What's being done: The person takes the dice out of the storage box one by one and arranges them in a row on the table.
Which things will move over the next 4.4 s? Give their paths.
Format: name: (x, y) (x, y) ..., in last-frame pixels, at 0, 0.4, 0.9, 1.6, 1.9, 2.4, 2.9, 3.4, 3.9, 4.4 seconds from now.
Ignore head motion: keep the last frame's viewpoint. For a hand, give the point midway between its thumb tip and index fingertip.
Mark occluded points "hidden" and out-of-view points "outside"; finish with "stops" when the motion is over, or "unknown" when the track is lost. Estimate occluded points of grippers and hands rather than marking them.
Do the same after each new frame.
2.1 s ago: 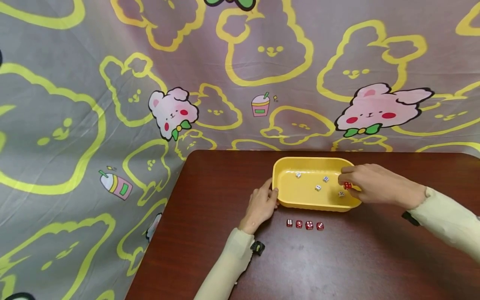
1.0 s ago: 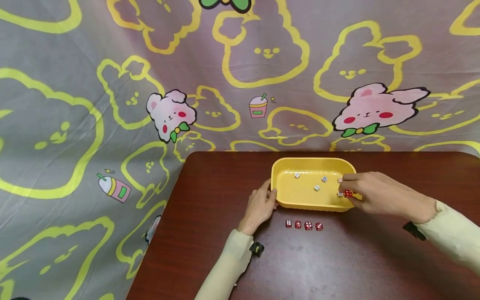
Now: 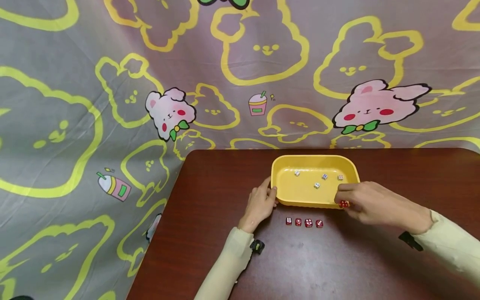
red die: (344, 204) (341, 208) (338, 213) (338, 220) (336, 223) stops
right hand: (343, 210) (340, 213) (338, 218) (338, 224) (336, 226) (333, 227) stops

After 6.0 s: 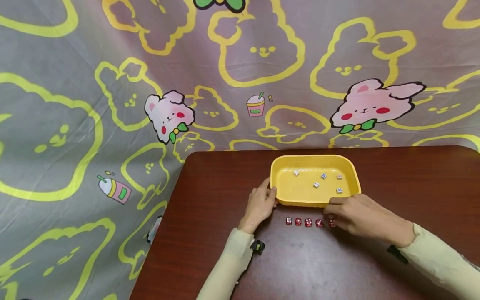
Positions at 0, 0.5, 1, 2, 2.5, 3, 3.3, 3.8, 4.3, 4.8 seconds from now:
right hand: (329, 223) (328, 214) (323, 205) (320, 189) (318, 182) (316, 176) (313, 174) (309, 171) (305, 170) (301, 169)

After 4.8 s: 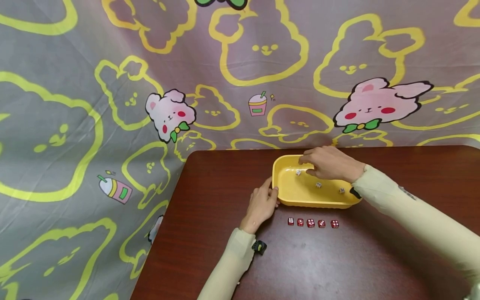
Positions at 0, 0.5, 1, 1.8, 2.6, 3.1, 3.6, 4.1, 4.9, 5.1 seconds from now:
right hand: (304, 169) (298, 169) (295, 171) (295, 173) (297, 173) (298, 175) (298, 175) (300, 175) (305, 170) (305, 169)

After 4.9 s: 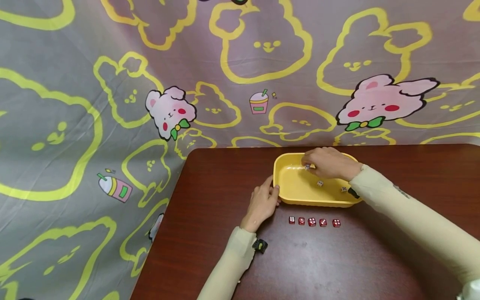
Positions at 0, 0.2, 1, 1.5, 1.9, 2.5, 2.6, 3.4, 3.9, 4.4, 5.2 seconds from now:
white die: (307, 166) (308, 166) (307, 167) (306, 174) (306, 180) (303, 191) (302, 192) (297, 209) (294, 218) (293, 223) (293, 228)
right hand: (307, 168) (307, 168) (307, 170) (306, 177) (306, 183) (303, 194) (303, 196) (296, 213) (293, 222) (293, 227) (294, 232)

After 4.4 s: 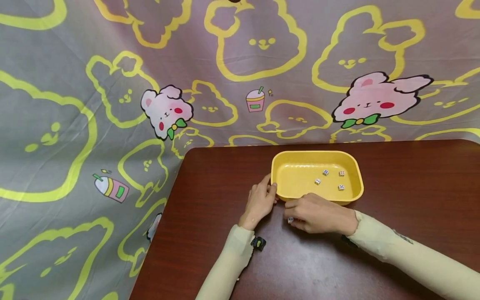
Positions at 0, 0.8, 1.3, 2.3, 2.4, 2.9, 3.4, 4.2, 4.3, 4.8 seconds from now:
white die: (290, 220) (290, 225) (292, 229) stops
right hand: (290, 224) (291, 229) (293, 233) (291, 236) (291, 236) (291, 236) (291, 235) (291, 233) stops

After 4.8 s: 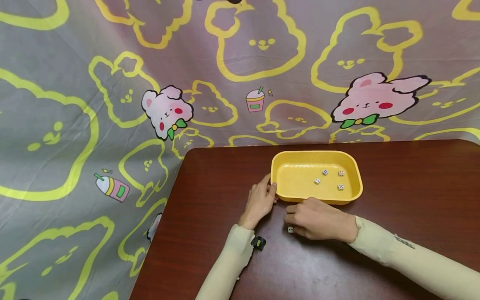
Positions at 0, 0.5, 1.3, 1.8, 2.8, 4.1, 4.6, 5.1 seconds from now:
right hand: (291, 229) (293, 222) (300, 199) (302, 189) (305, 174) (309, 170) (308, 172) (309, 174)

